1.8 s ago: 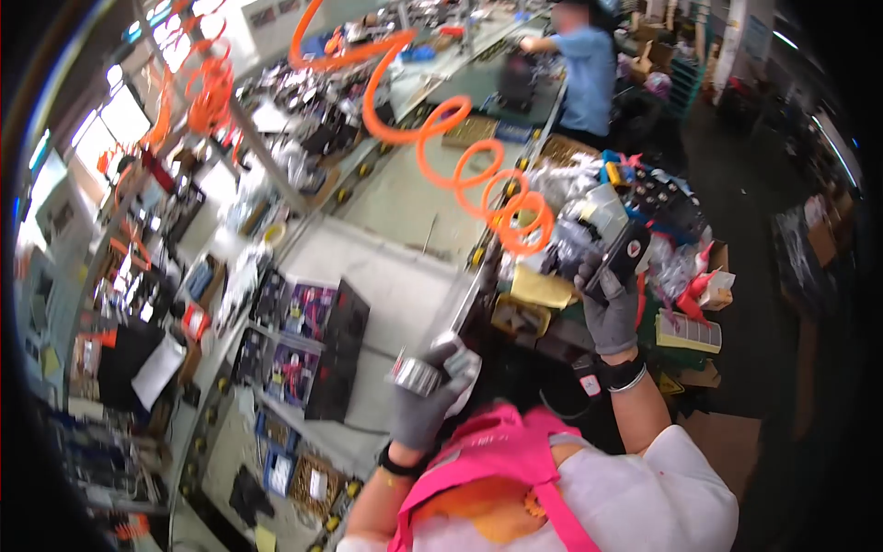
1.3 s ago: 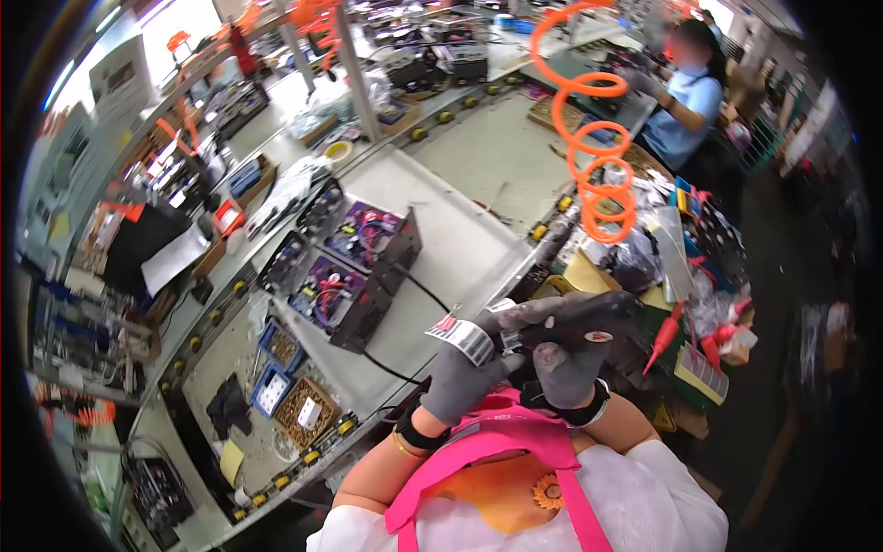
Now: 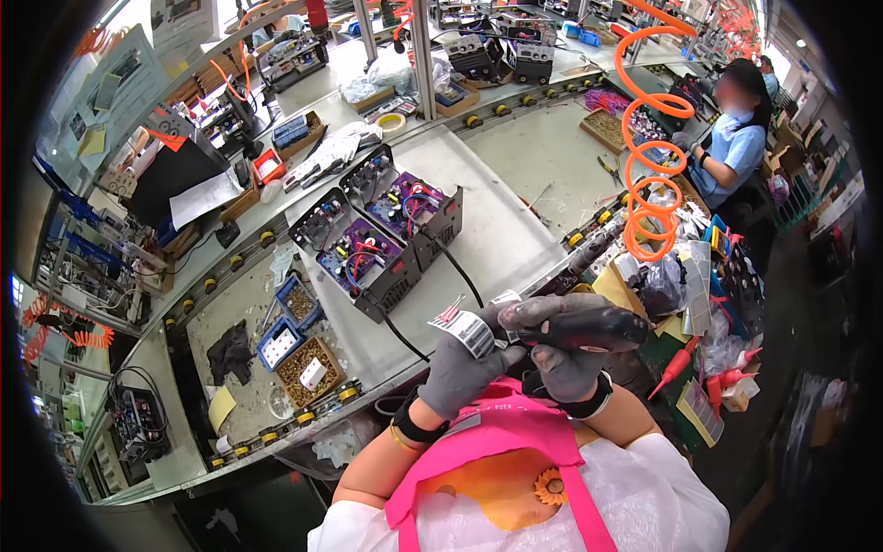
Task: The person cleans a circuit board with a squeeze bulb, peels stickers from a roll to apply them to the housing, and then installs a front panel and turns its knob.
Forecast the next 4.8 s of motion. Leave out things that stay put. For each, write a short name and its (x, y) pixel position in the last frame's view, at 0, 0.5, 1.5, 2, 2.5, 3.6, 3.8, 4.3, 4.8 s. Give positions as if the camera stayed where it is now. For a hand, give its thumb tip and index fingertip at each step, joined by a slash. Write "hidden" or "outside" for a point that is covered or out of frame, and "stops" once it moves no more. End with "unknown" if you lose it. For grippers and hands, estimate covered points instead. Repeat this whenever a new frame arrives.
black handheld barcode scanner: (593, 330) (589, 331) (585, 307) (577, 325) (580, 321) (586, 319) (557, 319) (356, 352) (262, 381)
strip of barcode stickers: (470, 331) (471, 335) (451, 322) (461, 332) (461, 338) (441, 340) (384, 344) (260, 413) (235, 432)
left hand: (521, 354)/(518, 310) (520, 359)/(519, 316) (496, 340)/(493, 293) (506, 345)/(501, 298) (510, 354)/(502, 309) (481, 344)/(476, 303) (427, 342)/(416, 299) (278, 400)/(258, 365) (243, 419)/(224, 391)
right hand: (531, 357)/(546, 301) (529, 360)/(548, 308) (533, 338)/(560, 280) (521, 354)/(521, 302) (526, 347)/(527, 301) (526, 351)/(558, 287) (501, 354)/(521, 292) (330, 401)/(329, 322) (259, 421)/(245, 352)

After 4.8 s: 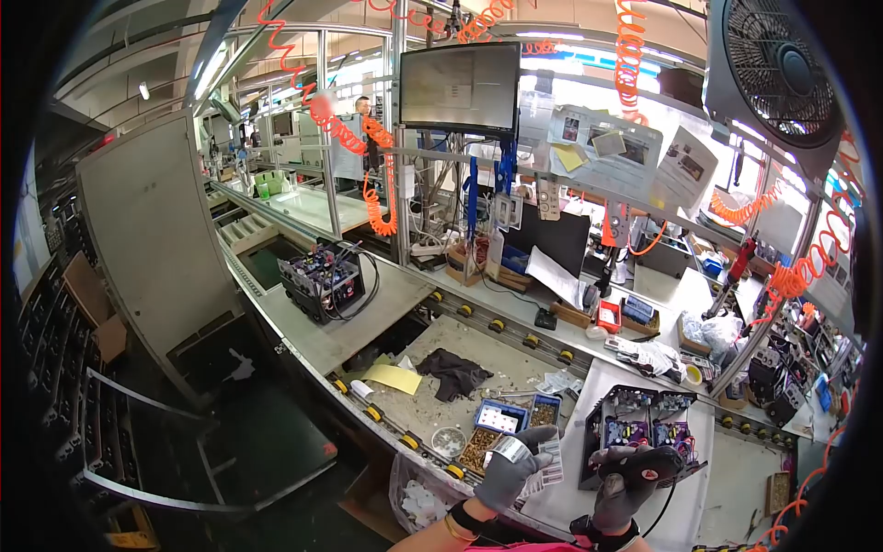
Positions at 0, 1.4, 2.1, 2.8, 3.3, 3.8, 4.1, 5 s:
black handheld barcode scanner: (646, 466) (633, 451) (638, 444) (652, 447) (662, 454) (668, 466) (687, 483) (694, 477)
strip of barcode stickers: (517, 453) (548, 452) (538, 442) (557, 441) (572, 447) (576, 461) (599, 474) (614, 476)
left hand: (548, 458)/(552, 430) (582, 467)/(584, 441) (566, 455)/(572, 427) (583, 455)/(592, 428) (595, 466)/(608, 438) (603, 477)/(611, 451) (623, 492)/(633, 466) (634, 498)/(646, 472)
right hand: (613, 482)/(642, 443) (590, 463)/(622, 429) (604, 455)/(637, 421) (619, 453)/(652, 426) (627, 460)/(660, 433) (630, 471)/(667, 443) (647, 487)/(685, 461) (659, 477)/(686, 453)

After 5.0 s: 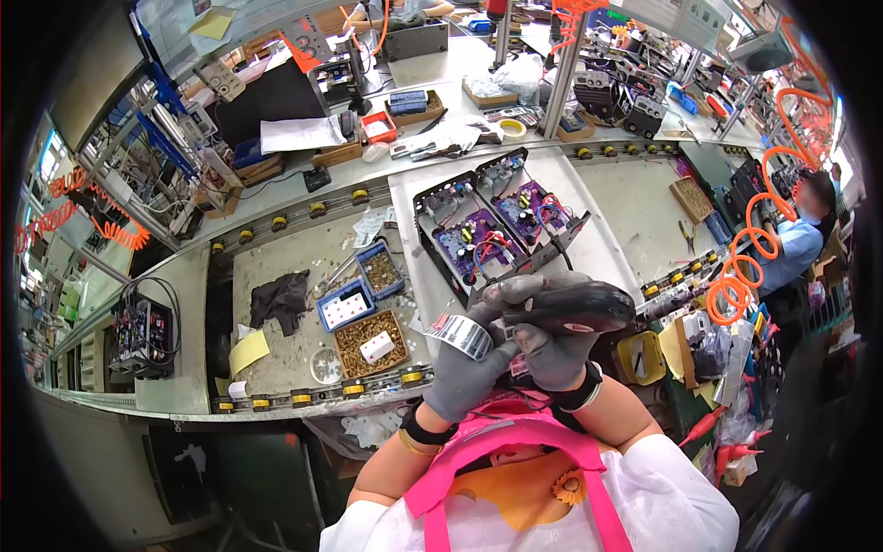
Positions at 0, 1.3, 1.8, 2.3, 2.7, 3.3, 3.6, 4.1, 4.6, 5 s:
strip of barcode stickers: (466, 335) (603, 319) (596, 337) (572, 337) (572, 359) (531, 356) (530, 345) (523, 328) stops
left hand: (515, 345)/(507, 303) (631, 329)/(625, 289) (629, 341)/(627, 306) (601, 328)/(587, 309) (605, 362)/(583, 314) (567, 347)/(550, 323) (562, 335)/(547, 313) (554, 322)/(543, 300) stops
right hand: (514, 338)/(538, 278) (692, 403)/(689, 408) (632, 326)/(626, 321) (609, 345)/(615, 343) (606, 318)/(598, 320) (573, 346)/(560, 334) (566, 325)/(553, 319) (561, 319)/(548, 311) (557, 315)/(549, 299) (566, 315)/(557, 293)

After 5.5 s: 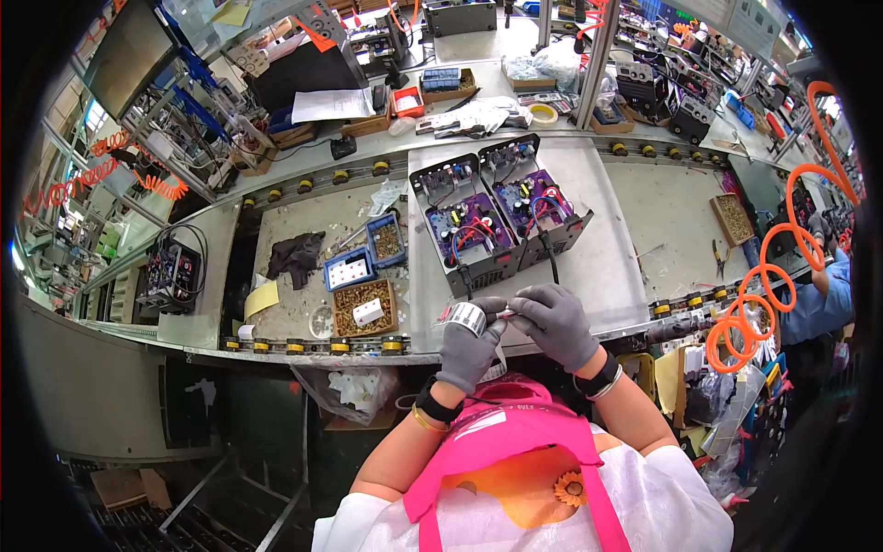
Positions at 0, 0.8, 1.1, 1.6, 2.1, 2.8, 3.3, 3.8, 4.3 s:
strip of barcode stickers: (470, 319) (415, 342) (387, 301) (440, 249) (447, 243) (422, 316) (466, 322) (501, 313) (506, 232)
left hand: (503, 324)/(499, 304) (436, 340)/(432, 320) (430, 297)/(419, 286) (473, 274)/(460, 259) (475, 269)/(458, 261) (457, 320)/(452, 296) (497, 324)/(499, 309) (523, 308)/(528, 304) (539, 251)/(534, 238)
right hand: (517, 320)/(515, 303) (489, 271)/(492, 266) (489, 268)/(494, 264) (490, 267)/(494, 262) (490, 267)/(495, 262) (494, 305)/(488, 283) (517, 329)/(515, 314) (554, 325)/(553, 322) (572, 237)/(575, 231)

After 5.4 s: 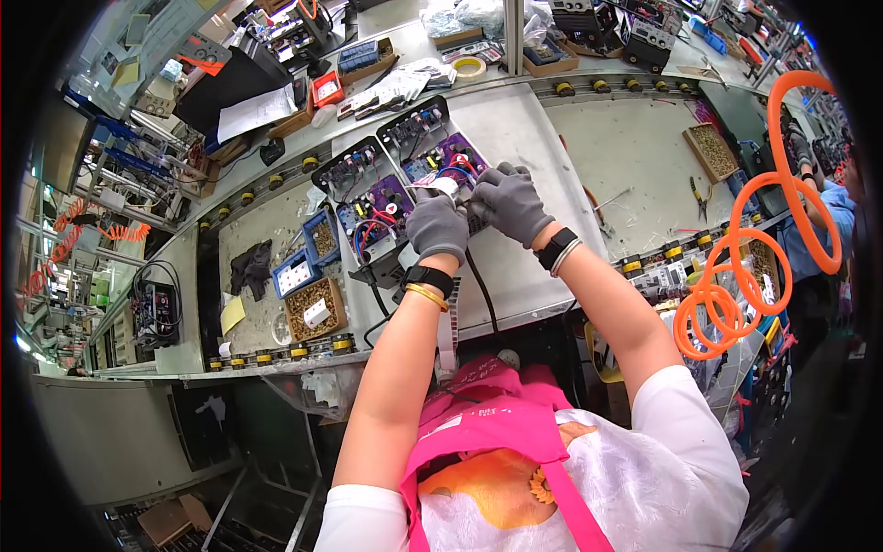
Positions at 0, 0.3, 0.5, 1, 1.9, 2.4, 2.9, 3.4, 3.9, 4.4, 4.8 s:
strip of barcode stickers: (441, 186) (439, 189) (424, 196) (501, 352) (668, 434) hidden hidden hidden hidden hidden (678, 435)
black housing with circuit board: (367, 210) (367, 210) (367, 210) (367, 210) (367, 210) (367, 210) (363, 227) (366, 262) (373, 261) (392, 271) (416, 290)
black housing with circuit board: (437, 159) (437, 159) (437, 159) (437, 159) (437, 159) (437, 159) (445, 168) (510, 145) (516, 146) (494, 169) (513, 162)
left hand: (460, 208)/(445, 207) (459, 208)/(447, 206) (448, 207)/(448, 196) (530, 397)/(540, 392) (438, 353)/(447, 346) (386, 295)/(372, 281) (369, 305)/(357, 297) (407, 322)/(396, 315) (346, 317)/(349, 290) (402, 326)/(397, 303) (446, 342)/(420, 324)
right hand: (477, 205)/(480, 199) (486, 201)/(488, 187) (482, 200)/(486, 181) (547, 285)/(546, 295) (720, 443)/(722, 437) (443, 265)/(427, 238) (451, 218)/(442, 218) (572, 170)/(562, 158) (476, 165)/(494, 147) (501, 204)/(494, 181) (543, 280)/(553, 256)

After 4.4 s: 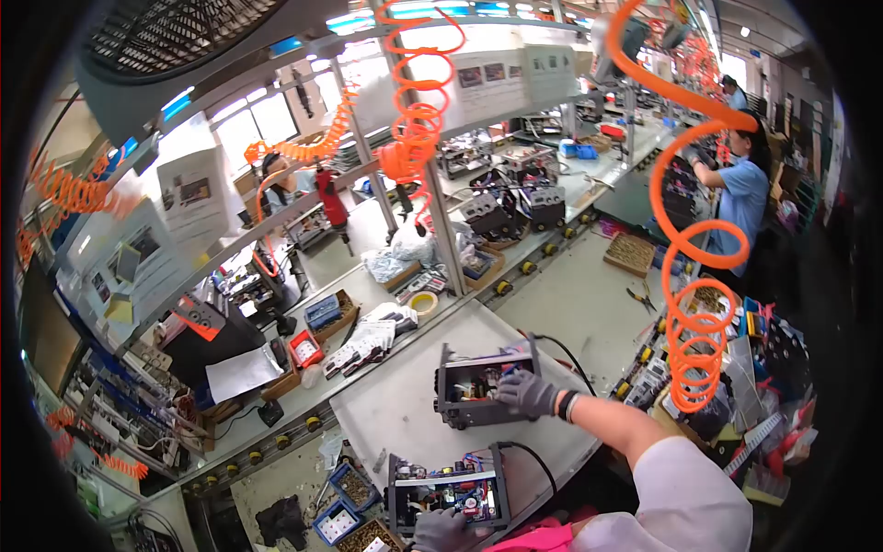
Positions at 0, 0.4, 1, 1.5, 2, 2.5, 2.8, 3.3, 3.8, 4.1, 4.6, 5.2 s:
black housing with circuit board: (447, 494) (471, 500) (475, 492) (483, 500) (467, 502) stops
yellow-backed sheet of silver labels: hidden (743, 384) (743, 384) (744, 369) (661, 445) outside outside outside outside outside outside outside
single silver label: hidden hidden hidden hidden hidden hidden hidden hidden hidden hidden (546, 511) (517, 551)
left hand: (480, 527)/(467, 513) (521, 521)/(492, 520) (516, 519)/(495, 515) (552, 524)/(537, 512) (638, 500)/(620, 476) outside/(529, 534) outside/(512, 550) outside/(518, 548) outside outside outside outside
right hand: (508, 409)/(496, 396) (568, 443)/(568, 423) (743, 426)/(754, 412) (746, 398)/(754, 386) (625, 514)/(629, 494) (543, 547)/(531, 535) outside/(516, 548) outside/(522, 546) outside outside/(523, 548) (563, 502)/(555, 502) outside/(514, 545)

